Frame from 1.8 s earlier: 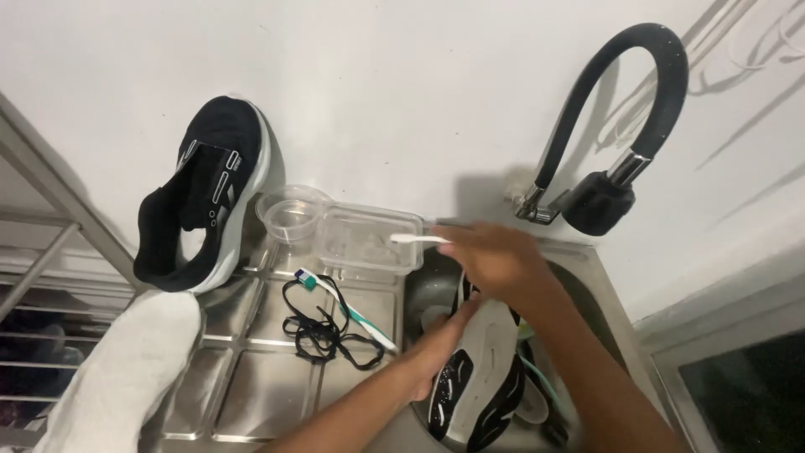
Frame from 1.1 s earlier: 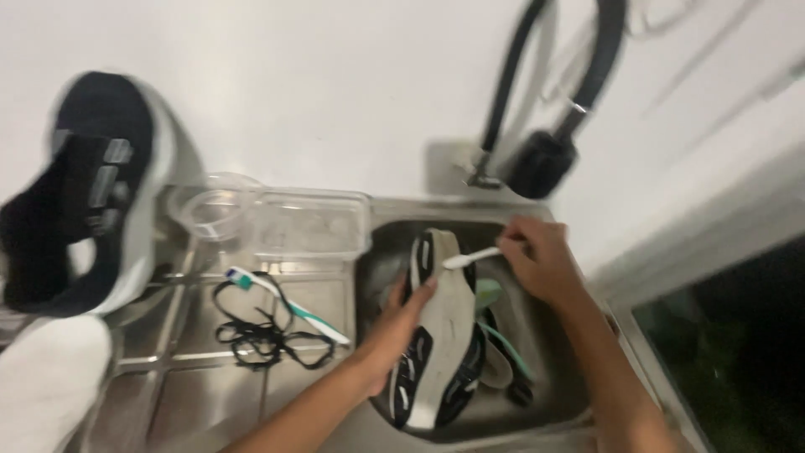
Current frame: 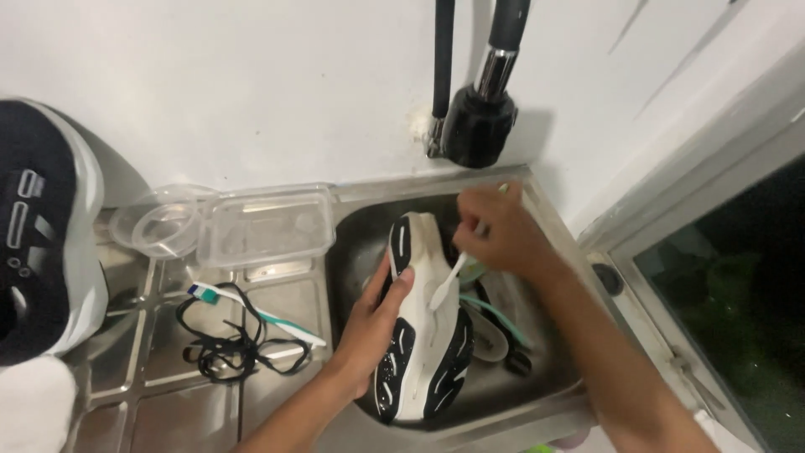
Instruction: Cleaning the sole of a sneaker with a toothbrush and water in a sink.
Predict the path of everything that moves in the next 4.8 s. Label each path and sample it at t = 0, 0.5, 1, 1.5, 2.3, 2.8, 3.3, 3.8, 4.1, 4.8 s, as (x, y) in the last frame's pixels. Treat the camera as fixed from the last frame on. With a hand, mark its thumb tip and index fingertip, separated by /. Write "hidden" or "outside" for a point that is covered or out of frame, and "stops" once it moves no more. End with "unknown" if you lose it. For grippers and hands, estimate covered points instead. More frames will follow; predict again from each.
black sneaker with white and black sole: (425, 321) (431, 327) (433, 331) (434, 330) (434, 328) (432, 330) (429, 327) (429, 315) (431, 314) (445, 323)
white toothbrush with lime green handle end: (465, 255) (461, 269) (463, 278) (464, 289) (466, 285) (470, 290) (466, 300) (480, 247) (463, 276) (498, 246)
left hand: (409, 271)/(394, 244) (423, 278)/(407, 251) (428, 284)/(411, 257) (427, 281)/(414, 257) (426, 281)/(413, 256) (423, 279)/(408, 260) (419, 277)/(406, 256) (407, 274)/(398, 239) (393, 274)/(400, 247) (419, 290)/(420, 250)
right hand: (467, 226)/(479, 230) (454, 234)/(458, 241) (447, 245)/(452, 240) (449, 251)/(459, 256) (452, 245)/(461, 255) (456, 246)/(471, 266) (458, 255)/(472, 275) (497, 206)/(497, 230) (466, 236)/(472, 257) (514, 204)/(520, 231)

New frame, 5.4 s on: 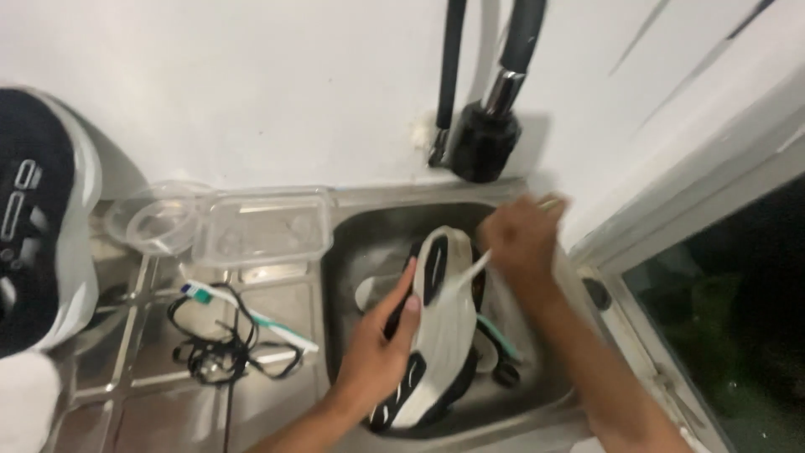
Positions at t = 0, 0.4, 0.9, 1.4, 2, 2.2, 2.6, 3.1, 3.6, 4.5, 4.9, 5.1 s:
black sneaker with white and black sole: (435, 331) (443, 337) (445, 340) (443, 344) (429, 308) (411, 283) (439, 295) (441, 346) (420, 324) (416, 338) (414, 329) (412, 321)
white toothbrush with lime green handle end: (485, 258) (505, 247) (505, 255) (499, 272) (497, 250) (460, 238) (493, 259) (475, 285) (482, 236) (451, 298) (456, 276) (449, 282)
left hand: (414, 298)/(415, 258) (422, 305)/(422, 264) (426, 310)/(424, 266) (429, 314)/(424, 271) (397, 290)/(373, 245) (375, 283)/(343, 250) (341, 260)/(400, 274) (419, 289)/(420, 321) (399, 289)/(428, 310) (403, 302)/(430, 312) (397, 296)/(428, 303) (392, 290)/(418, 294)
right hand: (499, 219)/(501, 240) (516, 210)/(523, 229) (511, 219)/(520, 236) (500, 234)/(510, 253) (511, 198)/(510, 236) (462, 260)/(442, 267) (486, 277)/(470, 255) (466, 302)/(446, 289) (475, 246)/(476, 239) (447, 271)/(458, 276) (457, 244)/(467, 250) (450, 251)/(457, 260)

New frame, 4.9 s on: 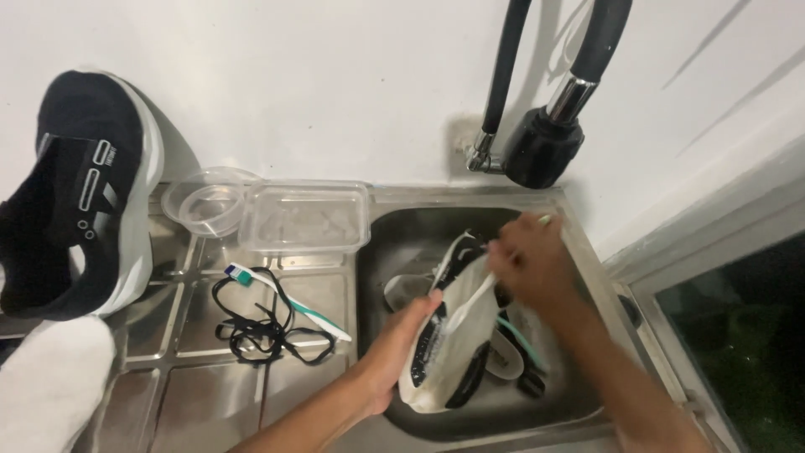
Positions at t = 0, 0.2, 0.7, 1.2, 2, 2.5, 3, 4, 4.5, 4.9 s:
black sneaker with white and black sole: (450, 327) (448, 319) (444, 319) (442, 308) (443, 312) (441, 310) stops
white toothbrush with lime green handle end: (491, 278) (484, 284) (468, 316) (467, 323) (480, 319) (472, 328) (483, 313) (494, 276) (488, 295) (477, 302)
left hand: (437, 293)/(463, 302) (432, 287)/(454, 293) (425, 289)/(449, 302) (422, 291)/(440, 312) (425, 293)/(442, 314) (421, 288)/(444, 309) (420, 288)/(449, 301) (412, 283)/(442, 294) (417, 290)/(445, 302) (421, 290)/(451, 299)
right hand: (494, 246)/(504, 253) (487, 253)/(494, 262) (472, 279)/(482, 293) (465, 289)/(476, 298) (479, 285)/(487, 296) (471, 293)/(484, 306) (490, 271)/(488, 285) (503, 242)/(523, 263) (496, 264)/(497, 277) (505, 243)/(503, 242)

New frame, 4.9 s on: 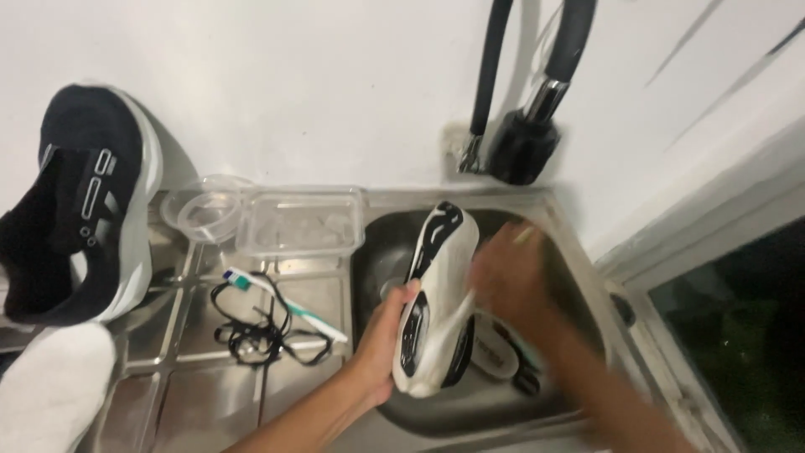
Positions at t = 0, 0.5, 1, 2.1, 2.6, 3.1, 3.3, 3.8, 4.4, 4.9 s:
black sneaker with white and black sole: (438, 302) (436, 297) (435, 295) (427, 294) (431, 294) (427, 285) (427, 287) (439, 277) (448, 267) (438, 260)
white toothbrush with lime green handle end: (470, 299) (486, 270) (492, 270) (487, 262) (473, 273) (458, 313) (460, 308) (509, 238) (535, 219) (471, 221)
left hand: (415, 287)/(444, 296) (410, 283)/(442, 293) (406, 280)/(442, 288) (402, 280)/(432, 289) (403, 281)/(437, 292) (402, 276)/(432, 282) (397, 275)/(431, 281) (411, 268)/(442, 270) (414, 275)/(422, 257) (409, 276)/(410, 262)
right hand: (497, 242)/(494, 241) (498, 238)/(502, 253) (504, 242)/(517, 255) (503, 235)/(521, 256) (494, 243)/(501, 268) (467, 282)/(475, 294) (468, 275)/(481, 292) (517, 209)/(516, 222) (574, 182)/(523, 188) (455, 247)/(448, 253)

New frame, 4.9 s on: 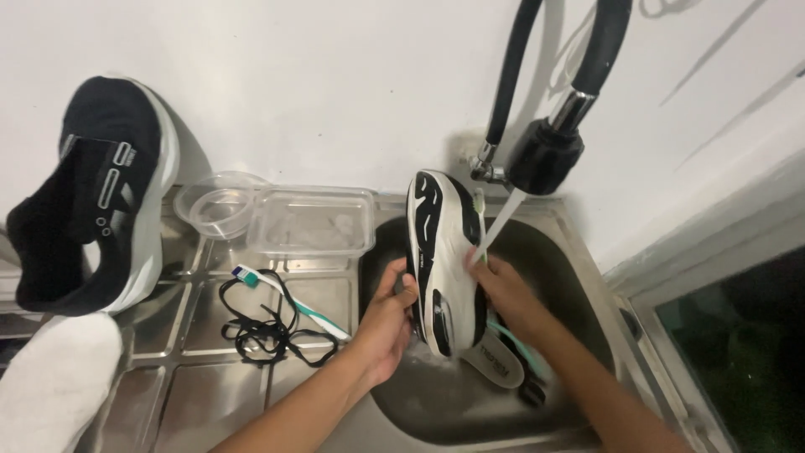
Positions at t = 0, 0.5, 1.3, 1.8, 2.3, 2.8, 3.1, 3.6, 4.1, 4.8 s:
black sneaker with white and black sole: (447, 264) (437, 266) (435, 284) (434, 302) (440, 311) (438, 321) (434, 337) (448, 354) (443, 370) (446, 370)
white toothbrush with lime green handle end: (481, 226) (477, 239) (468, 262) (533, 199) (510, 212) (407, 215) (370, 225) (479, 277) (449, 334) (459, 326)
left hand: (417, 280)/(418, 266) (427, 276)/(421, 262) (411, 269)/(406, 268) (416, 268)/(399, 273) (416, 270)/(407, 280) (408, 274)/(411, 282) (414, 271)/(419, 281) (432, 286)/(458, 304) (435, 291)/(453, 303) (440, 289)/(456, 303)
right hand: (465, 252)/(456, 258) (471, 258)/(464, 237) (461, 263)/(487, 294) (525, 209)/(520, 221) (498, 216)/(501, 224) (424, 222)/(428, 231) (413, 212)/(386, 223) (481, 253)/(496, 264) (446, 303)/(457, 309) (459, 299)/(469, 307)

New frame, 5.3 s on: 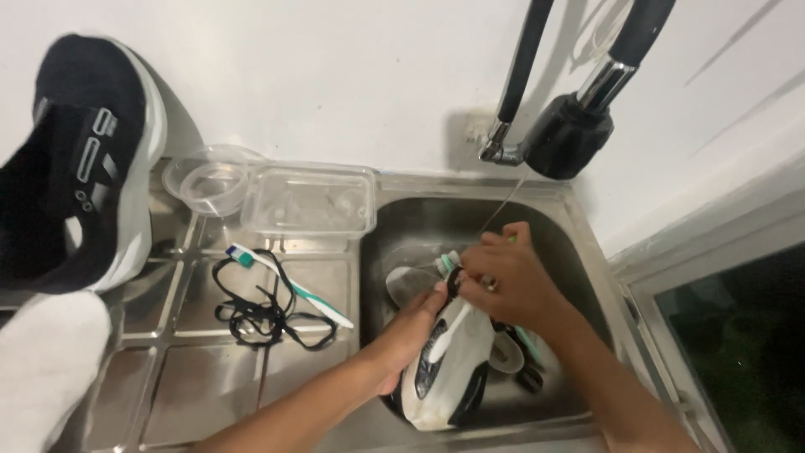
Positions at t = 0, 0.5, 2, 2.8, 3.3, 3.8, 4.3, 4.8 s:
black sneaker with white and black sole: (449, 357) (447, 348) (443, 302) (457, 287) (447, 288) (439, 287) (443, 296) (448, 289)
white toothbrush with lime green handle end: (465, 310) (461, 292) (509, 297) (514, 329) (516, 298) (512, 300) (503, 334) (522, 296)
left hand: (442, 279)/(445, 285) (431, 273)/(431, 279) (406, 253)/(455, 266) (412, 269)/(457, 259) (437, 278)/(440, 260) (423, 268)/(433, 267) (425, 270)/(431, 287) (434, 286)/(398, 261)
right hand: (469, 278)/(481, 289) (467, 264)/(475, 274) (520, 268)/(531, 282) (531, 284)/(546, 312) (535, 266)/(542, 281) (531, 267)/(536, 286) (514, 286)/(525, 304) (545, 262)/(548, 283)

